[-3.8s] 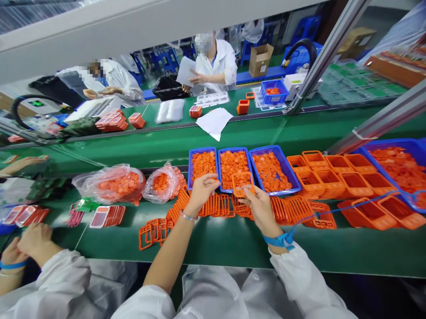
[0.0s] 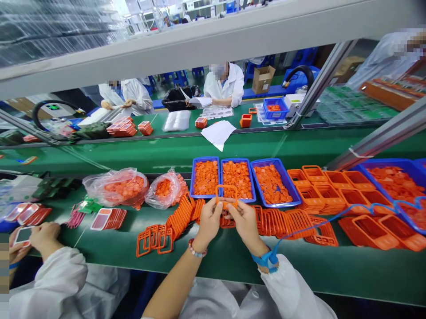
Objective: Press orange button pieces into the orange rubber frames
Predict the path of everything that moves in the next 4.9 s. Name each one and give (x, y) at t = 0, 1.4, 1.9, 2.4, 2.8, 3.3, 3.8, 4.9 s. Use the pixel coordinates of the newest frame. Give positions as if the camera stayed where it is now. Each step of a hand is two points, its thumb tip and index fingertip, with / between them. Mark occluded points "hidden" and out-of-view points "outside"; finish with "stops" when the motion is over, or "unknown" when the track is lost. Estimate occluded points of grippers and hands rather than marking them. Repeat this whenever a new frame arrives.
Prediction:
orange rubber frame: (226, 197) (211, 248) (220, 248) stops
orange rubber frame: (143, 244) (143, 244) (143, 244) (143, 240) (198, 232) (225, 218) (231, 203) (228, 203)
left hand: (224, 201)/(227, 204) (145, 237)/(152, 231) (139, 257)/(143, 230) (141, 246)/(144, 227) (185, 223)/(206, 225) (229, 221)/(225, 223) (236, 203)/(235, 207) (236, 207)/(236, 205)
right hand: (227, 204)/(223, 203) (211, 262)/(211, 264) (218, 264)/(216, 264) (223, 255)/(216, 251) (259, 189)/(257, 186) (265, 185)/(264, 187) (242, 209)/(237, 210) (237, 205)/(239, 201)

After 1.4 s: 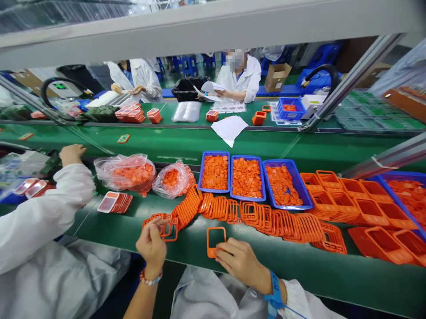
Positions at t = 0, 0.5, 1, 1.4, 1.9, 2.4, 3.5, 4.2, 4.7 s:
orange rubber frame: (149, 224) (149, 224) (150, 226) (208, 225) (236, 213) (243, 200) (240, 199) (261, 193) (279, 195)
left hand: (154, 224)/(160, 219) (144, 242)/(148, 217) (148, 232)/(152, 214) (197, 215)/(216, 219) (242, 218)/(235, 219) (250, 200)/(246, 204) (250, 204)/(248, 202) (257, 198)/(256, 193) (253, 170)/(251, 167)
right hand: (218, 255)/(217, 257) (223, 258)/(220, 258) (231, 250)/(224, 245) (270, 189)/(268, 185) (275, 186)/(273, 188) (255, 207)/(250, 207) (250, 202)/(251, 199) (265, 197)/(261, 198) (278, 201)/(274, 201)

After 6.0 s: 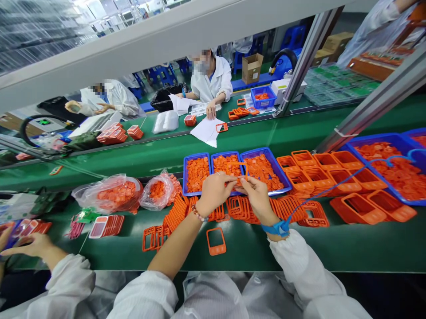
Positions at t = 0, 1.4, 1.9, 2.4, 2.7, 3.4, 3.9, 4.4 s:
orange rubber frame: (238, 182) (231, 181) (237, 190) (235, 183) (229, 191) (229, 181) (224, 195) (218, 195)
small orange button piece: hidden hidden hidden (204, 177) (220, 189) hidden hidden hidden
left hand: (235, 181)/(237, 180) (232, 188)/(228, 188) (203, 175)/(201, 179) (206, 178)/(208, 176) (223, 190)/(225, 189) (225, 187)/(228, 192) (218, 192)/(223, 196) (211, 198)/(217, 204)
right hand: (240, 179)/(237, 178) (229, 188)/(230, 190) (238, 193)/(241, 195) (235, 185)/(238, 188) (229, 182)/(231, 185) (229, 187)/(227, 191) (226, 191)/(219, 196) (218, 198)/(211, 204)

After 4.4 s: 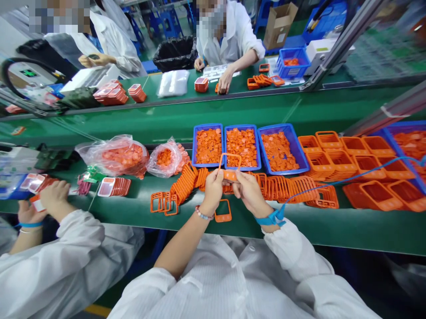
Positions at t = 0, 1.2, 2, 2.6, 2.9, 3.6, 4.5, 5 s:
orange rubber frame: (230, 167) (222, 209) (236, 208) stops
orange rubber frame: (157, 202) (157, 202) (157, 202) (160, 204) (220, 207) (226, 182) (235, 172) (233, 177)
left hand: (225, 168)/(229, 176) (181, 202)/(193, 203) (151, 215)/(160, 191) (159, 208)/(171, 197) (207, 189)/(230, 200) (237, 187)/(233, 186) (240, 173)/(241, 180) (244, 182)/(240, 184)
right hand: (235, 169)/(223, 175) (225, 218)/(222, 214) (232, 220)/(225, 221) (226, 216)/(220, 209) (258, 153)/(257, 154) (267, 148)/(263, 152) (240, 182)/(242, 182) (236, 183)/(237, 170)

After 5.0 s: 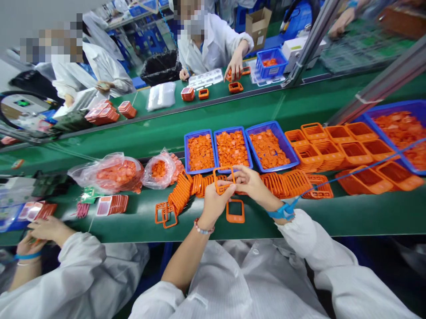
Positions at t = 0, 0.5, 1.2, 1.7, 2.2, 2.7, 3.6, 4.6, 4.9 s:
orange rubber frame: (224, 181) (214, 192) (216, 175) (217, 173) (223, 176) (223, 172) (222, 171) (249, 161) (248, 160)
left hand: (235, 184)/(232, 187) (225, 189)/(222, 194) (216, 171)/(225, 177) (217, 172)/(229, 179) (218, 167)/(230, 181) (224, 172)/(230, 181) (223, 173)/(222, 177) (208, 152)/(206, 153) (209, 151)/(209, 151)
right hand: (228, 186)/(228, 173) (244, 157)/(240, 158) (227, 177)/(221, 176) (227, 184)/(219, 186) (228, 181)/(220, 181) (229, 181)/(222, 183) (223, 176)/(223, 180) (241, 168)/(246, 166) (242, 164)/(245, 165)

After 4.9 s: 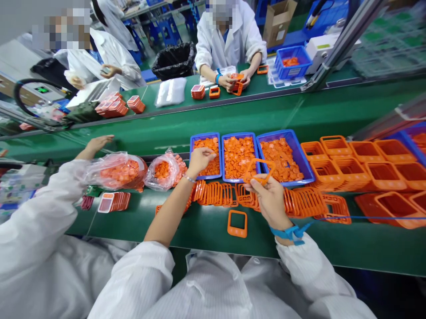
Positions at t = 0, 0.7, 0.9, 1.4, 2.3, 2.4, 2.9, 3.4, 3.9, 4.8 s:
orange rubber frame: (258, 175) (244, 176) (241, 178) (241, 182) (240, 191) (239, 191) (236, 194) (236, 198) (237, 212) (239, 220)
left hand: (215, 156)/(215, 156) (238, 181)/(237, 176) (235, 183)/(234, 183) (230, 187)/(235, 185) (222, 201)/(230, 197) (222, 202)/(230, 198) (221, 206)/(225, 208) (221, 213)/(229, 211) (228, 214)/(233, 224) (159, 229)/(158, 217)
right hand: (251, 178)/(254, 178) (244, 186)/(238, 182) (242, 188)/(235, 187) (250, 190)/(235, 188) (256, 199)/(230, 204) (255, 200)/(228, 205) (253, 200)/(224, 211) (251, 200)/(225, 215) (236, 226)/(230, 223) (235, 233)/(232, 234)

